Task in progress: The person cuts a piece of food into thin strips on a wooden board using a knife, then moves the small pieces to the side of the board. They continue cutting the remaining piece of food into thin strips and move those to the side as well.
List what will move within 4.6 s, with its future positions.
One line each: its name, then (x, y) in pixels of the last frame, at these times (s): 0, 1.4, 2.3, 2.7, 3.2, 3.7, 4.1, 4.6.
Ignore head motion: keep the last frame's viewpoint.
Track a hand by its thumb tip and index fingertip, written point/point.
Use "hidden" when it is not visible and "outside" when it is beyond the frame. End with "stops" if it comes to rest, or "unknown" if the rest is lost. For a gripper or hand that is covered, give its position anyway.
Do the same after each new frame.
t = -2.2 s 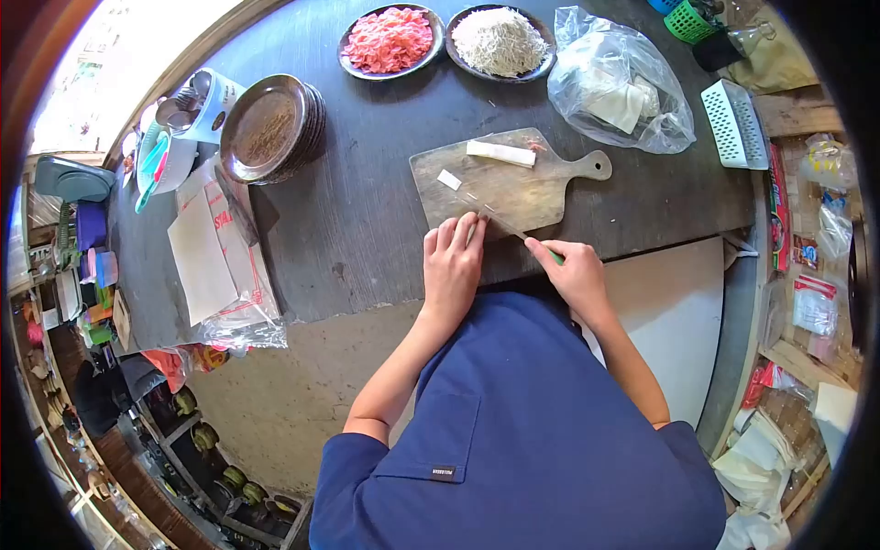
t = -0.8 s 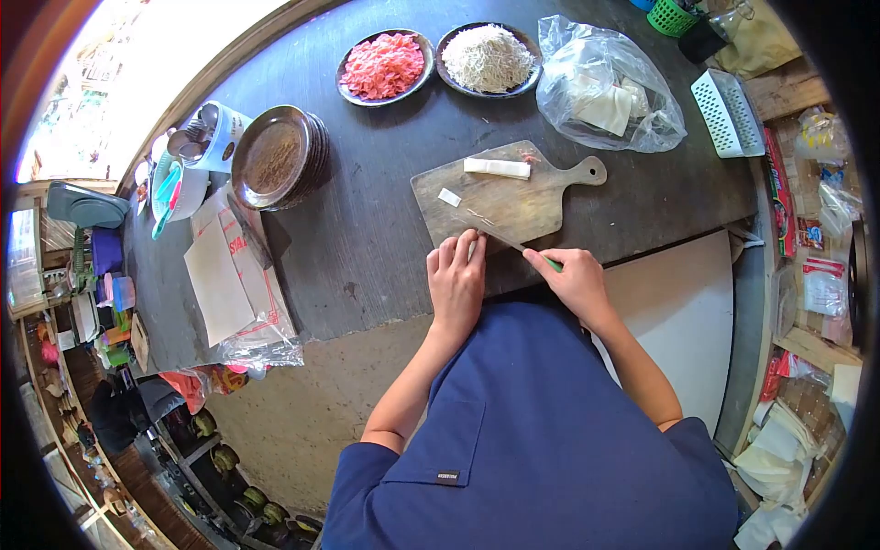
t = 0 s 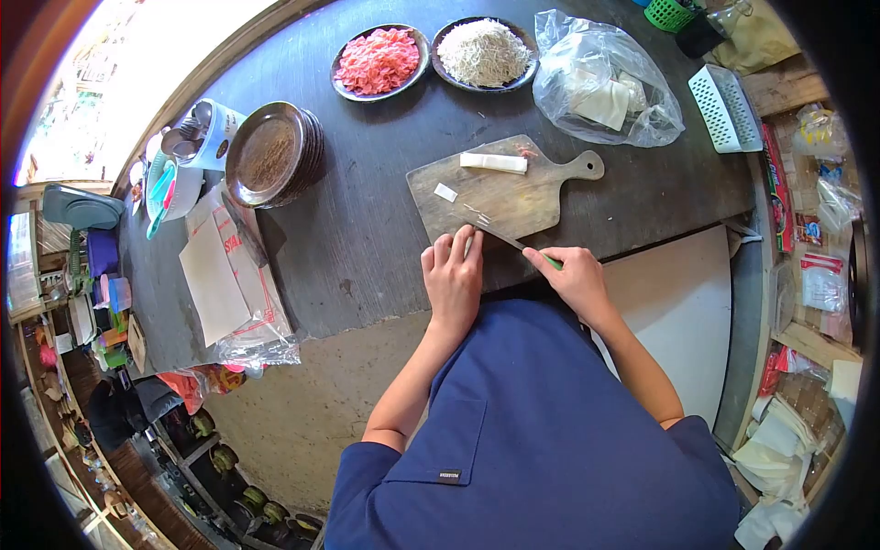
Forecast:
green-handled knife: (513, 242) (511, 242) (503, 237) stops
right hand: (527, 252)/(537, 259) (526, 252)/(537, 257) (517, 246)/(528, 252) (514, 245)/(523, 248) (511, 247)/(524, 249) (512, 246)/(523, 250) (507, 245)/(520, 249) (514, 248)/(527, 249)

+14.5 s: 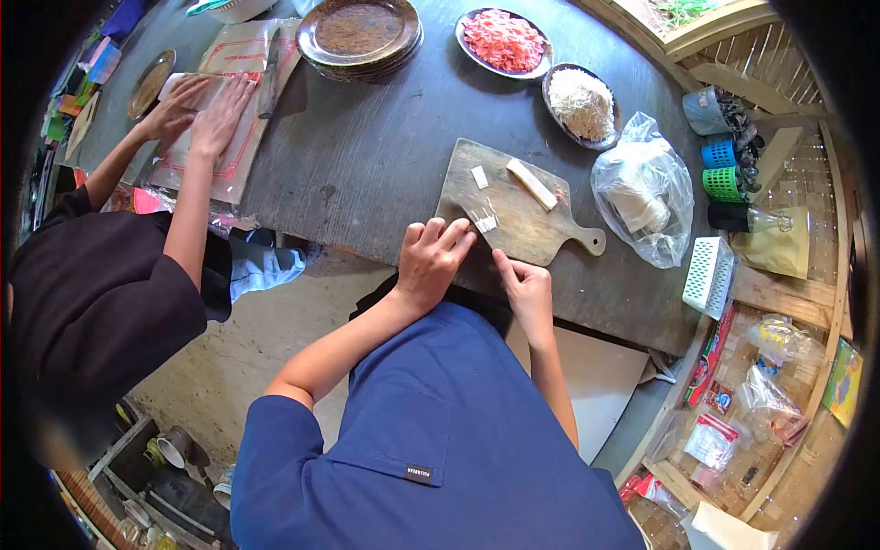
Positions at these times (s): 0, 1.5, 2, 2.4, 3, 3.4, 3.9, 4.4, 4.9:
green-handled knife: (491, 246) (497, 259) (490, 251) (492, 252) (494, 251) (489, 252) (490, 258) (485, 249) (500, 226)
right hand: (497, 257)/(500, 273) (502, 268)/(504, 284) (495, 260)/(499, 275) (496, 261)/(498, 277) (496, 259)/(498, 273) (497, 260)/(497, 272) (498, 272)/(501, 285) (493, 262)/(496, 275) (507, 240)/(498, 260)

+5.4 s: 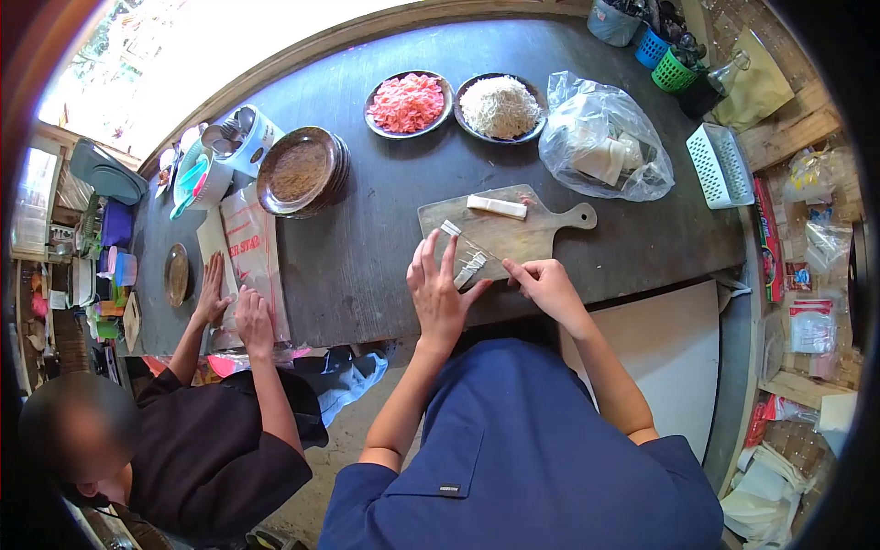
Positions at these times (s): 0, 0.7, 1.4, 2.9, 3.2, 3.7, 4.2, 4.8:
green-handled knife: (496, 257) (483, 258) (490, 258) (486, 272) (497, 273) (497, 285) (494, 283) (481, 276)
bunch of thin pale food strips: (476, 261) (476, 261) (466, 258) (478, 243) stops
left hand: (486, 280)/(454, 238) (480, 253)/(429, 205) (457, 235)/(425, 201) (454, 280)/(448, 275) (464, 281)/(461, 272) stops
right hand: (503, 264)/(513, 285) (491, 272)/(512, 271) (497, 270)/(520, 273) (502, 276)/(515, 306) (507, 278)/(521, 299) (509, 295)/(526, 309) (506, 293)/(518, 301) (491, 282)/(502, 287)

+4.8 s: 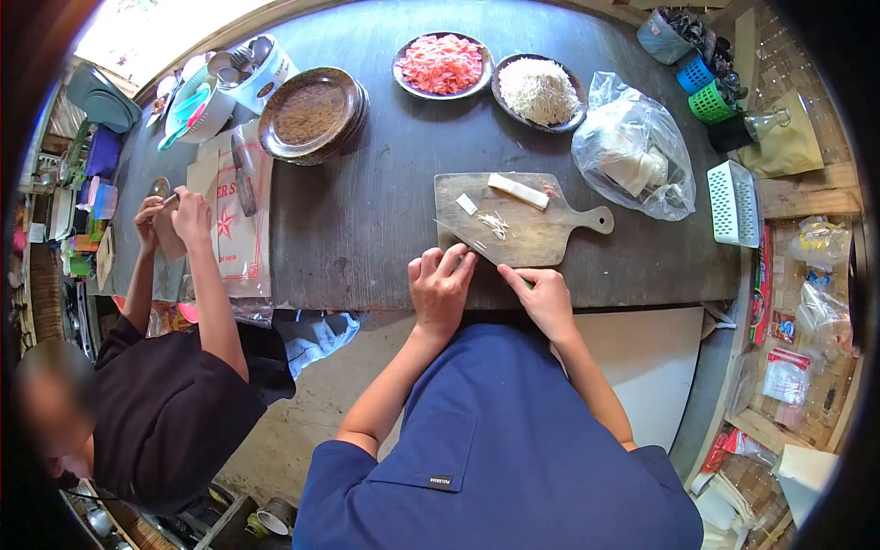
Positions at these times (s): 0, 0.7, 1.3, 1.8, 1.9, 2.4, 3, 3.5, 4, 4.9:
green-handled knife: (490, 260) (494, 265) (496, 265) (501, 271) (502, 272) (496, 268) (507, 253) (512, 253) (503, 255) (512, 254)
small pale piece of food: hidden hidden hidden hidden hidden hidden (472, 254) (472, 253) (475, 251) (482, 239)
right hand: (501, 269)/(509, 274) (503, 276)/(514, 282) (508, 277)/(517, 281) (509, 282)/(518, 292) (513, 282)/(520, 291) (505, 278)/(513, 286) (514, 265)/(520, 287) (521, 264)/(522, 287) (512, 268)/(520, 283) (529, 272)/(525, 303)

